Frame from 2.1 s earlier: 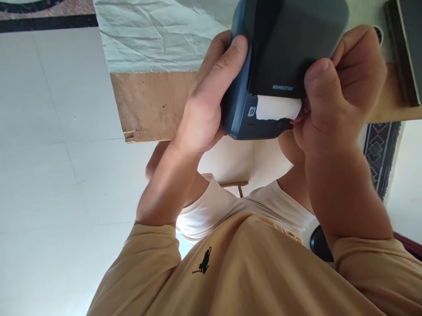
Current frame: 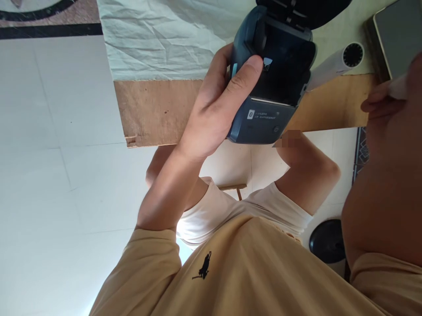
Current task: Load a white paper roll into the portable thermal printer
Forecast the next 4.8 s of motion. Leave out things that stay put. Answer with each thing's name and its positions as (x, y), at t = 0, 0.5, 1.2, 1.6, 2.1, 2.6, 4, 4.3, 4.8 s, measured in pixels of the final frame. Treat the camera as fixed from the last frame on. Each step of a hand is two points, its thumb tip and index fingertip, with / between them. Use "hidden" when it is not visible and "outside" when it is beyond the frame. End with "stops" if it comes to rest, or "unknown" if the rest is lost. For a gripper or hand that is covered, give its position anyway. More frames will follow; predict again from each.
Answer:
dark blue portable thermal printer: (272, 77) (275, 78) (276, 76) (277, 76) (277, 75) (271, 78) (280, 70) stops
white paper roll with narrow core: (400, 87) (381, 35) stops
white paper roll with wide black core: (335, 66) (335, 66) (318, 85) (316, 87) (303, 80) (286, 70) hidden hidden hidden
left hand: (257, 45)/(262, 49) (258, 42)/(263, 52) (261, 46)/(267, 53) (260, 43)/(276, 62) (264, 43)/(269, 54) (265, 43)/(268, 56) (273, 90)/(278, 58) (271, 86)/(275, 66) (271, 85)/(278, 66)
right hand: (399, 72)/(412, 55) (348, 58)/(388, 17) (315, 106)/(311, 66) (304, 108)/(302, 76) unknown

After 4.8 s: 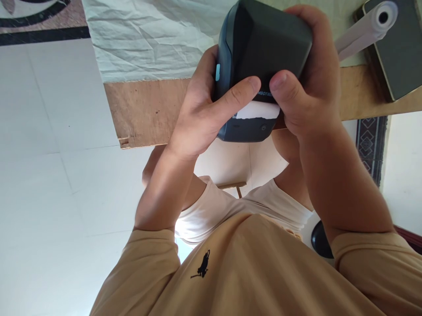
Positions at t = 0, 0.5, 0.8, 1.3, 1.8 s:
dark blue portable thermal printer: (260, 68) (259, 69) (259, 70) (261, 70) (265, 80)
left hand: (253, 82)/(258, 62) (256, 77)/(255, 60) (254, 84)/(257, 59) (252, 80)/(262, 57) (230, 40)/(274, 19)
right hand: (276, 84)/(279, 18) (278, 88)/(282, 20) (279, 87)/(282, 23) (278, 85)/(283, 19) (291, 85)/(292, 14)

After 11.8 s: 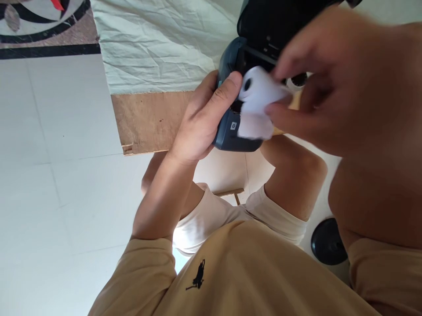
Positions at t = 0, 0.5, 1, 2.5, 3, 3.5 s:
dark blue portable thermal printer: (247, 97) (254, 92) (254, 90) (255, 91) (253, 91) (248, 96)
white paper roll with narrow core: (262, 91) (350, 70) (327, 55) stops
white paper roll with wide black core: (297, 81) (297, 81) (297, 81) (301, 97) (300, 97) (271, 73)
right hand: (263, 116)/(266, 83) (322, 86)/(334, 66) unknown

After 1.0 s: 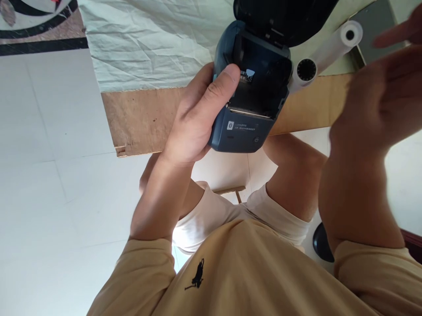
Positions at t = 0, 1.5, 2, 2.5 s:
dark blue portable thermal printer: (252, 88) (253, 89) (250, 90) (244, 96)
white paper roll with wide black core: (301, 75) (308, 96) (307, 96) (271, 67)
left hand: (229, 48)/(233, 90) (232, 52)/(236, 90) (227, 50)/(234, 90) (234, 58)/(238, 95)

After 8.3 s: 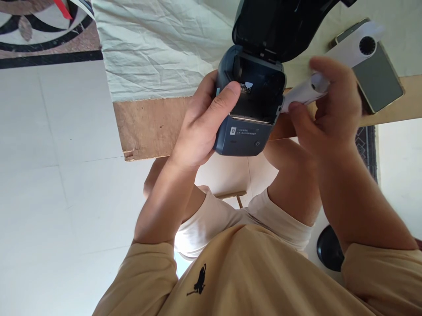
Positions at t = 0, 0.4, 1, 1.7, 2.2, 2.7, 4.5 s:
white paper roll with narrow core: (305, 92) (279, 77) (266, 73) (249, 100) (256, 103) hidden (251, 105)
left hand: (233, 73)/(242, 83) (232, 74)/(245, 80) (229, 79)/(244, 84) (243, 91)/(243, 68) (244, 131)/(237, 50) (251, 112)/(243, 60) (226, 66)/(233, 106)
right hand: (294, 112)/(318, 60) (282, 93)/(281, 66) (266, 99)/(282, 63) (257, 122)/(255, 118) (334, 57)/outside (268, 107)/(270, 49) (301, 81)/(314, 32)

